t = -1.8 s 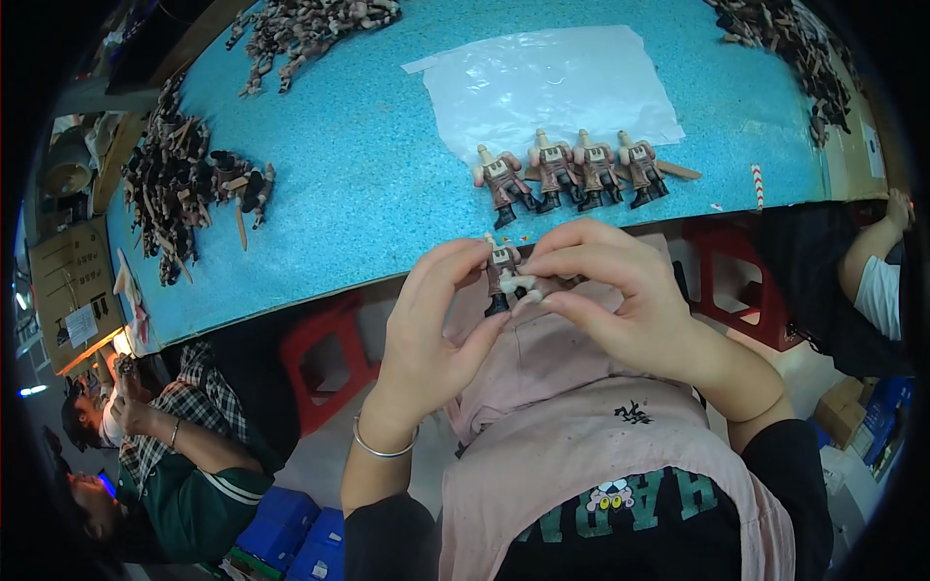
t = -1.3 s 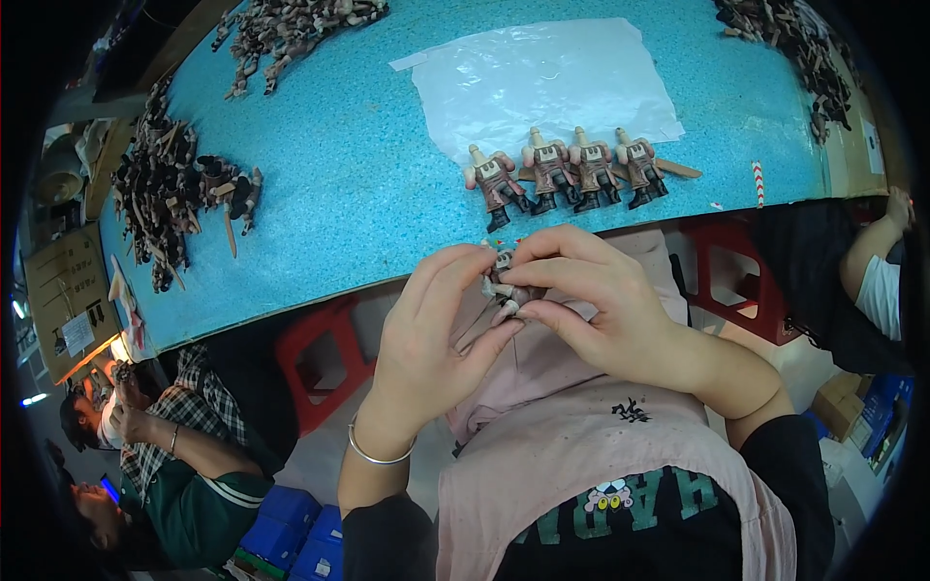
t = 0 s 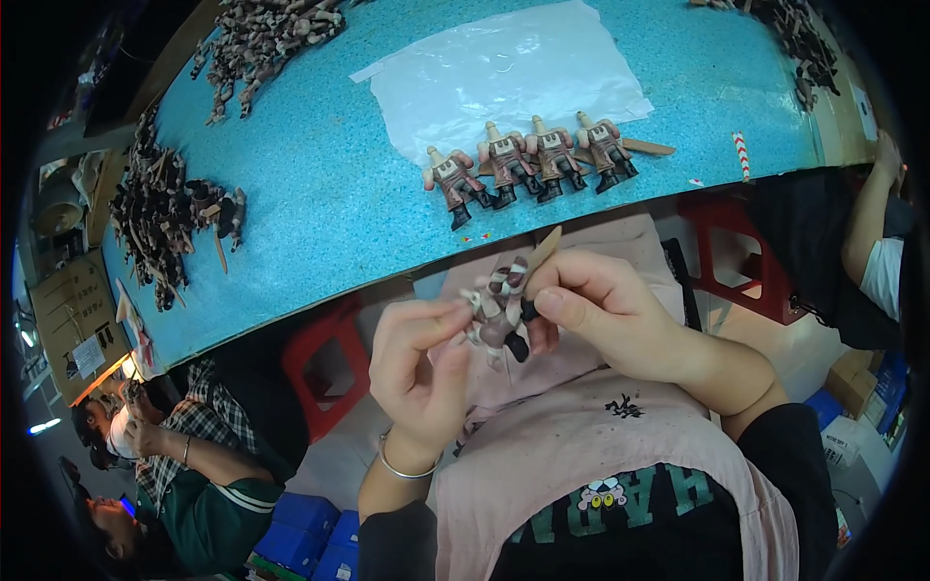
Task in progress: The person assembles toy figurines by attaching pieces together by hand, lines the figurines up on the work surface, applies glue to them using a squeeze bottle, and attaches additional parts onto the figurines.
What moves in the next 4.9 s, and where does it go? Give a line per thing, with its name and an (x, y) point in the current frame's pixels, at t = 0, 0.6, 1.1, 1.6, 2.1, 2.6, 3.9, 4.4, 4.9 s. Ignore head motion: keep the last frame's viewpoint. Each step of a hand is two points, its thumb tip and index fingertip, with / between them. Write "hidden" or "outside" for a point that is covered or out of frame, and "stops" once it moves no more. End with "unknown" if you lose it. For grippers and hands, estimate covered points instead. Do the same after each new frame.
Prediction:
brown toy figurine with sword: (500, 312) (511, 323) (513, 326) (480, 300) (344, 280) (173, 244) hidden hidden hidden
brown toy figurine with sword: (455, 183) (455, 183) (455, 183) (455, 183) (455, 183) (455, 183) (402, 201) (455, 268) (456, 266)
small toy arms piece: (491, 306) (508, 335) (506, 352) hidden hidden hidden hidden hidden hidden
small toy arms piece: hidden hidden hidden hidden hidden outside (536, 60) (466, 290) (466, 288)
left hand: (473, 340)/(456, 310) (517, 351)/(466, 284) (532, 382)/(520, 313) (503, 342)/(488, 293) (368, 310)/(345, 271) (191, 234)/(165, 232) (430, 253)/(388, 187) (479, 311)/(445, 245) (476, 314)/(448, 250)
right hand: (538, 302)/(523, 313) (528, 356)/(531, 320) (536, 347)/(517, 292) (524, 299)/(496, 258) outside outside (541, 76)/(517, 70) (502, 300)/(480, 269) (493, 299)/(475, 268)

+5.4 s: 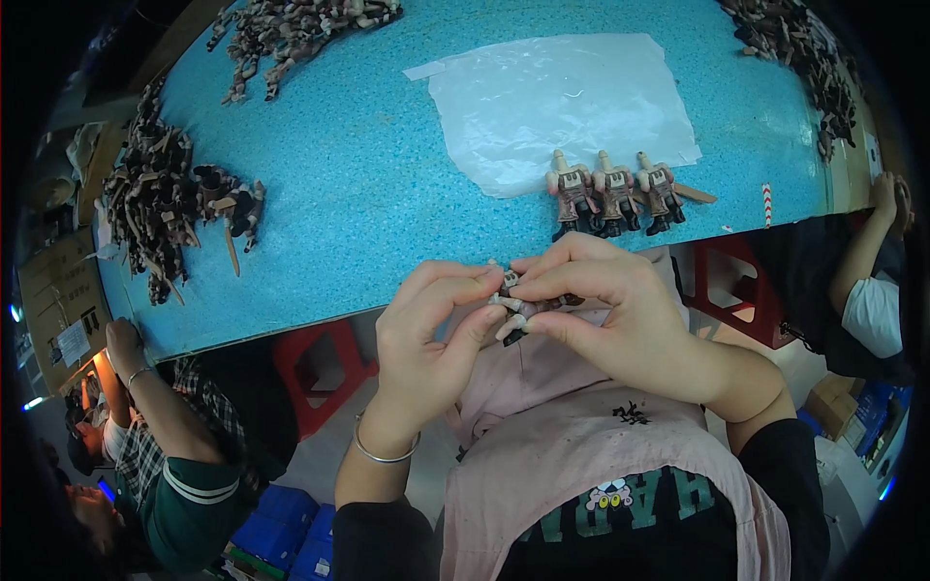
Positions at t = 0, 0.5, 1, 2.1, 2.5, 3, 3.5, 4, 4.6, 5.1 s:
brown toy figurine with sword: (511, 295) (523, 319) (539, 358) (529, 351) (443, 314) (277, 316) (210, 284) (206, 268) stops
brown toy figurine with sword: (571, 192) (571, 192) (571, 192) (571, 192) (571, 192) (571, 192) (571, 192) (571, 192) (484, 223) (509, 287)
small toy arms piece: (514, 312) (515, 311) (533, 349) (523, 376) (445, 349) hidden hidden hidden hidden hidden
small toy arms piece: outside outside outside outside outside outside (579, 10) (617, 73) (648, 174) (511, 307)
left hand: (493, 309)/(491, 279) (489, 360)/(476, 326) (536, 370)/(529, 346) (559, 396)/(548, 340) (484, 357)/(458, 312) (312, 317)/(278, 307) (223, 273)/(206, 264) (420, 280)/(393, 219) (481, 273)/(464, 202) (510, 327)/(492, 262)
right hand: (541, 324)/(521, 295) (572, 315)/(545, 314) (558, 356)/(569, 352) (551, 363)/(537, 316) (547, 6)/outside outside (569, 19)/(560, 2) (607, 82)/(594, 69) (658, 167)/(618, 169) (540, 318)/(524, 289)

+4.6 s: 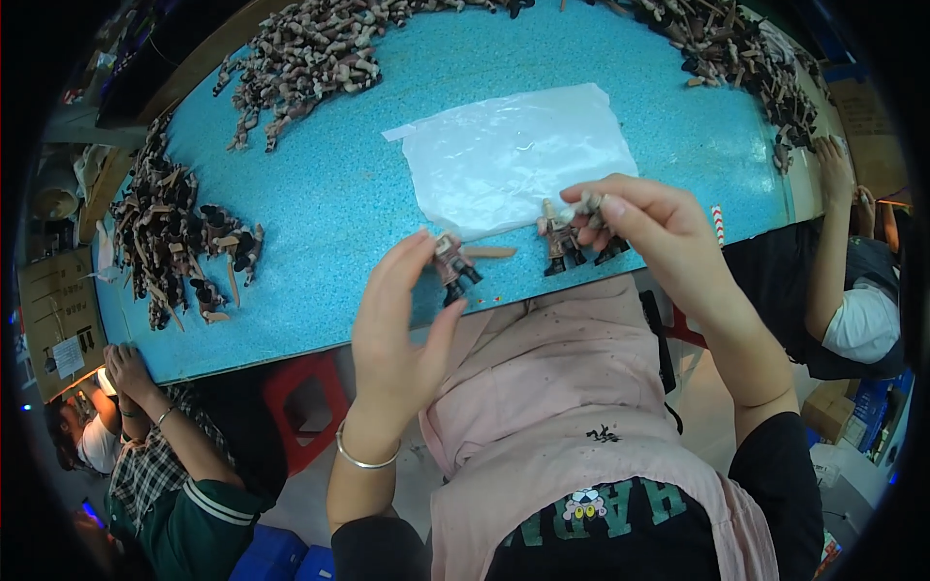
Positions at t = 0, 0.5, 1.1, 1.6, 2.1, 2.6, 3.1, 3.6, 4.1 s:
brown toy figurine with sword: (452, 263) (476, 318) (477, 320) (447, 316) (481, 369) (472, 362) (476, 361) (391, 336) (332, 334)
small toy arms piece: (590, 211) (476, 333) (477, 335) (444, 312) (474, 361) (469, 373) (476, 384) (389, 363) hidden
left hand: (454, 308)/(436, 245) (482, 356)/(462, 297) (467, 340)/(462, 307) (432, 336)/(416, 310) (466, 370)/(467, 343) (490, 383)/(457, 322) (506, 404)/(491, 345) (423, 369)/(399, 325) (374, 356)/(344, 320)
right hand: (602, 203)/(569, 209) (506, 344)/(490, 319) (503, 345)/(487, 321) (512, 317)/(510, 271) (503, 360)/(511, 361) (500, 383)/(492, 336) (506, 371)/(478, 330) (489, 43)/(475, 32) (458, 2)/outside

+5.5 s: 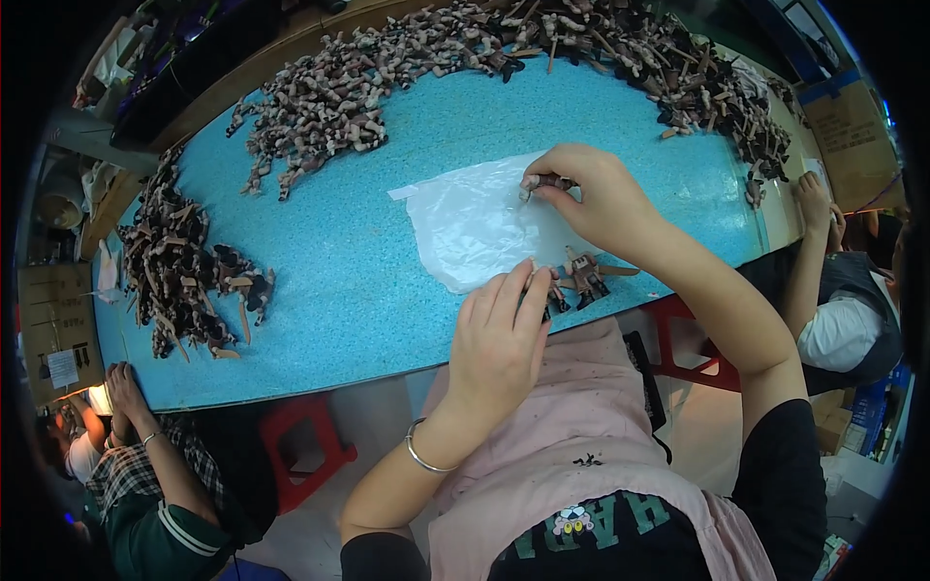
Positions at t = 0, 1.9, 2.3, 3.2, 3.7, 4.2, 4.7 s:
brown toy figurine with sword: (554, 289) (468, 353) (441, 350) (458, 380) (460, 388) (428, 371) (385, 370)
small toy arms piece: (543, 183) (474, 361) (440, 341) (461, 384) (467, 406) (433, 390) hidden
left hand: (539, 328)/(544, 270) (459, 365)/(457, 342) (434, 369)/(420, 346) (475, 400)/(430, 349) (491, 427)/(472, 370) (459, 403)/(437, 359) (421, 385)/(395, 349)
right hand: (545, 190)/(535, 180) (499, 369)/(481, 354) (497, 335)/(489, 326) (480, 405)/(478, 370) (486, 399)/(461, 354) (459, 314)/(428, 280) (373, 123)/(361, 109)

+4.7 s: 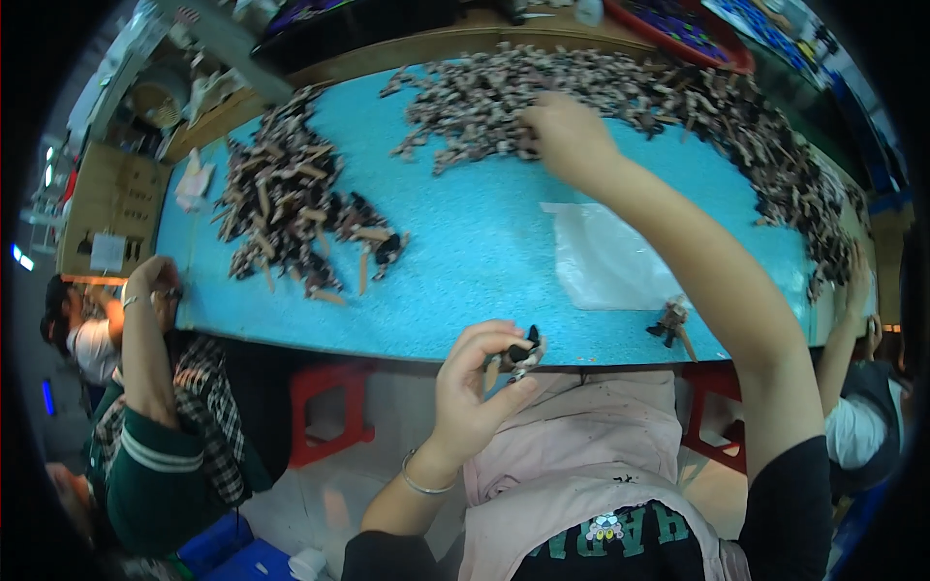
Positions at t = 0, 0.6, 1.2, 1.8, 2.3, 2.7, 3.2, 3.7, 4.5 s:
brown toy figurine with sword: (520, 354) (313, 257) hidden hidden hidden hidden hidden hidden hidden
brown toy figurine with sword: (671, 320) (671, 320) (671, 320) (648, 341) (615, 357) (619, 358) (624, 368) (623, 371) (622, 510)
small toy arms piece: hidden (700, 210) (644, 239) (684, 286) (607, 372) (607, 374) (608, 374) (602, 366) (600, 483)
left hand: (535, 380)/(520, 342) (329, 256)/(309, 229) (606, 364)/(628, 313) (615, 370)/(640, 319) (594, 393)/(604, 336) (600, 392)/(608, 343) (591, 369)/(598, 353) (574, 388)/(574, 369) (605, 500)/(593, 446)
right hand: (535, 138)/(528, 122) (699, 205)/(700, 207) (643, 242)/(642, 231) (696, 281)/(672, 279) (624, 388)/(611, 364) (623, 386)/(613, 362) (618, 387)/(610, 365) (635, 369)/(622, 385) (603, 497)/(623, 472)

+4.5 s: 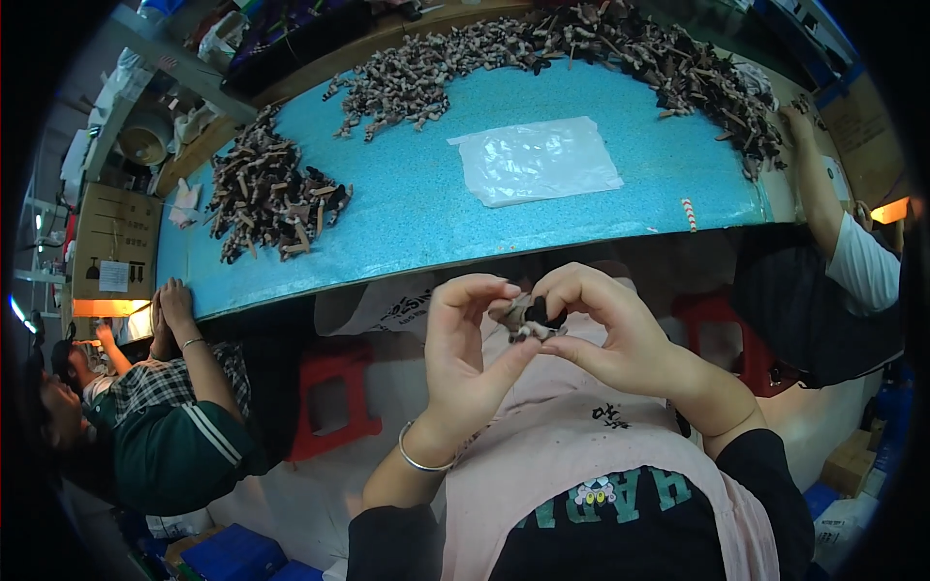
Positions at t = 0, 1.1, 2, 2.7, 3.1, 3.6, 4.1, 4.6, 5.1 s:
brown toy figurine with sword: (529, 320) (417, 270) (215, 181) hidden hidden hidden hidden hidden hidden
left hand: (537, 345)/(505, 287) (450, 275)/(423, 252) (232, 170)/(218, 169) (225, 178)/(205, 181) (473, 49)/(472, 34) (677, 121)/(673, 94) (647, 213)/(676, 191) (615, 228)/(624, 179) (603, 227)/(614, 192)
right hand: (545, 356)/(551, 317) (581, 304)/(569, 278) (622, 226)/(610, 214) (589, 221)/(583, 203) (578, 231)/(572, 214) (735, 168)/(751, 153) (694, 176)/(701, 152) (668, 176)/(650, 146) (664, 220)/(660, 182)

